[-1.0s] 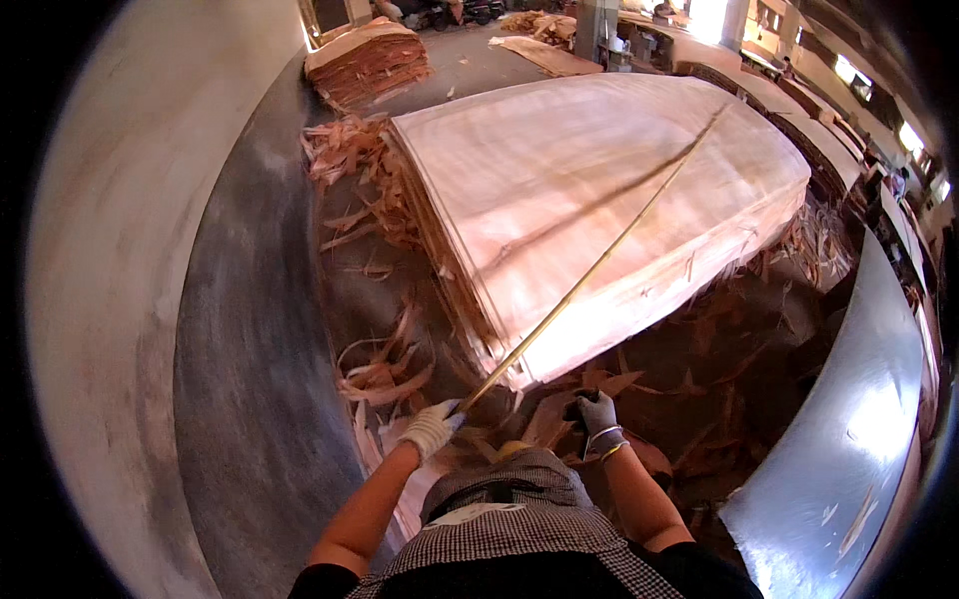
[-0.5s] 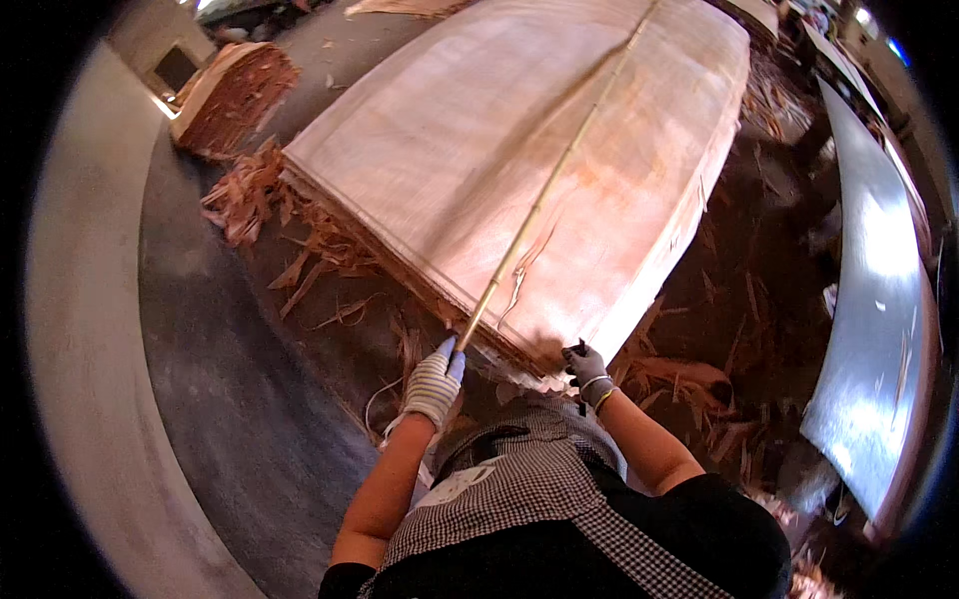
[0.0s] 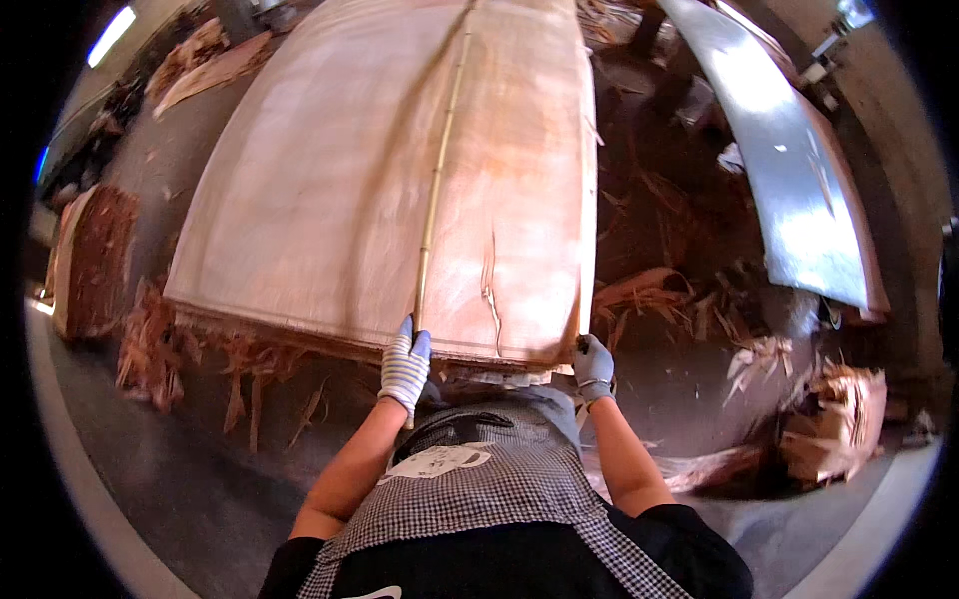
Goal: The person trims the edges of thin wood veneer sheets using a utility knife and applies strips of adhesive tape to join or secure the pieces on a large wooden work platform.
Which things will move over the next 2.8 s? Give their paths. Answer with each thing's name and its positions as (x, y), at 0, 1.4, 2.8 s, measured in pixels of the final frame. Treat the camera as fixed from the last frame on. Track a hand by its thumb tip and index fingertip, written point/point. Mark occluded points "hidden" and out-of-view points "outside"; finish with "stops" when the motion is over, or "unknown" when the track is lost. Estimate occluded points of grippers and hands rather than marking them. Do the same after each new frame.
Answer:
long bamboo stick: (439, 168) (481, 57) hidden
large thin wood veneer sheet: (412, 172) (502, 204) (310, 141)
small dark utility knife: (581, 344) (463, 380) (536, 362)
left hand: (422, 335)/(413, 321) (409, 233)/(416, 247) (225, 308)/(244, 296)
right hand: (575, 347)/(581, 339) (457, 392)/(454, 386) (541, 329)/(539, 344)

